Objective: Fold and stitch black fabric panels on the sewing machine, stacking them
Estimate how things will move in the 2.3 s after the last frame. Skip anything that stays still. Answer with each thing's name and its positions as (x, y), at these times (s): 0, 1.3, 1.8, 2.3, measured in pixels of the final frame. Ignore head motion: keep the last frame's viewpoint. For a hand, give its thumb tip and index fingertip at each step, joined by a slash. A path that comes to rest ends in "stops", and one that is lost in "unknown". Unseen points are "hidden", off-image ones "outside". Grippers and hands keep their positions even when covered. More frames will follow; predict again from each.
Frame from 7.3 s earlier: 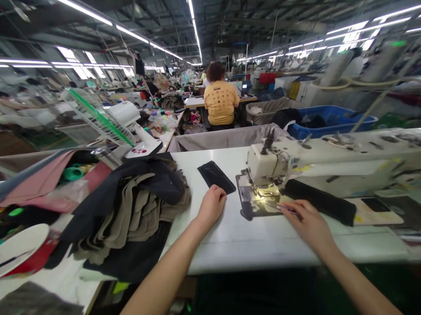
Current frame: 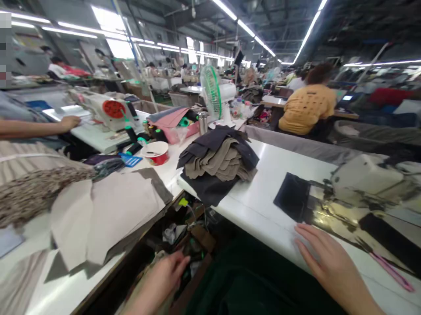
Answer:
small black stitched fabric piece: (293, 196) (307, 198) (302, 202) (287, 191)
black and olive fabric panel: hidden hidden (224, 132) (214, 121)
left hand: (186, 260)/(183, 269) (315, 223)/(302, 200) (228, 134)/(220, 130) (215, 117)/(214, 123)

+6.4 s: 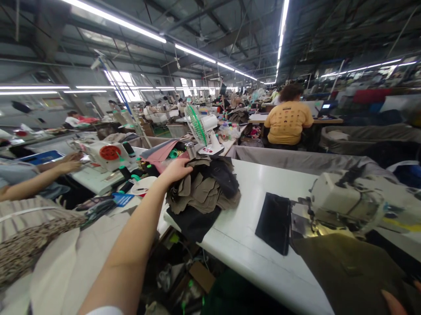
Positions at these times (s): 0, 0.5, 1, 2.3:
black and olive fabric panel: hidden hidden (357, 289) (404, 291)
left hand: (192, 169)/(194, 167) (193, 170)/(194, 168) (203, 176)/(198, 161) (223, 173)/(221, 161)

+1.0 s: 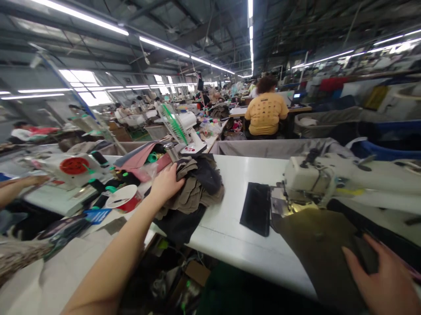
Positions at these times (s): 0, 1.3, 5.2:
stack of black and olive fabric panels: (191, 192) (183, 190) outside
black and olive fabric panel: (326, 254) (355, 247) hidden
left hand: (182, 178)/(176, 163) (200, 172)/(197, 160) unknown
right hand: (345, 245)/(358, 232) (310, 248)/(317, 234) (30, 297)/(9, 312)

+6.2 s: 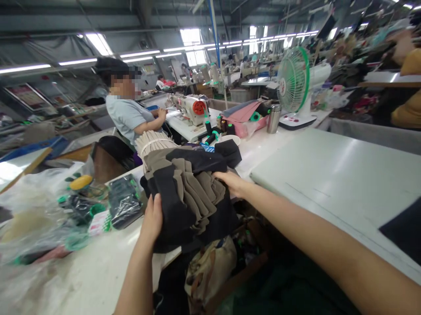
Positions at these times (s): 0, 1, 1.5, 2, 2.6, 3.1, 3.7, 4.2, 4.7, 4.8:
small black stitched fabric piece: (407, 229) (407, 229) (407, 229) (407, 229) (351, 163) (346, 150) (351, 155) stops
stack of black and olive fabric panels: (191, 194) (189, 196) (217, 161) stops
black and olive fabric panel: hidden (158, 97) (201, 166) hidden hidden hidden hidden hidden hidden hidden
left hand: (158, 192)/(158, 189) (147, 192)/(135, 183) unknown
right hand: (209, 176)/(209, 175) (202, 75)/(162, 57) (216, 171)/(215, 163) outside outside outside outside outside outside outside

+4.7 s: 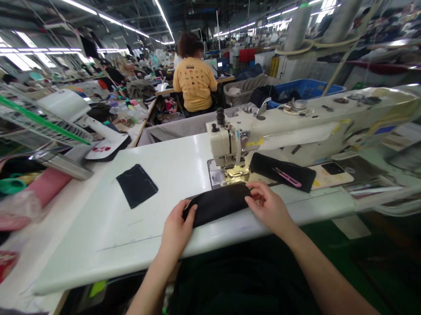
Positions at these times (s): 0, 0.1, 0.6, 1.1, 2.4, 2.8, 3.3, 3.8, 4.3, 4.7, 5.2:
black and olive fabric panel: (219, 203) (219, 203) (219, 201) (218, 202) (217, 203) (216, 206) (215, 211) (213, 210) stops
left hand: (195, 205)/(196, 209) (195, 205)/(196, 208) (195, 202)/(194, 205) (195, 202)/(194, 204) (193, 203)/(191, 196) (185, 203)/(185, 195) (188, 210)/(188, 198) (188, 212)/(187, 198) (187, 209)/(187, 199) (186, 211)/(188, 199) (191, 211)/(204, 197)
right hand: (247, 198)/(246, 188) (245, 199)/(242, 194) (245, 198)/(241, 196) (243, 199)/(240, 196) (244, 200)/(240, 198) (245, 202)/(243, 200) (243, 201)/(244, 201) (242, 201)/(244, 201) (241, 200)/(244, 201) (243, 201)/(245, 200) (243, 200)/(232, 196)

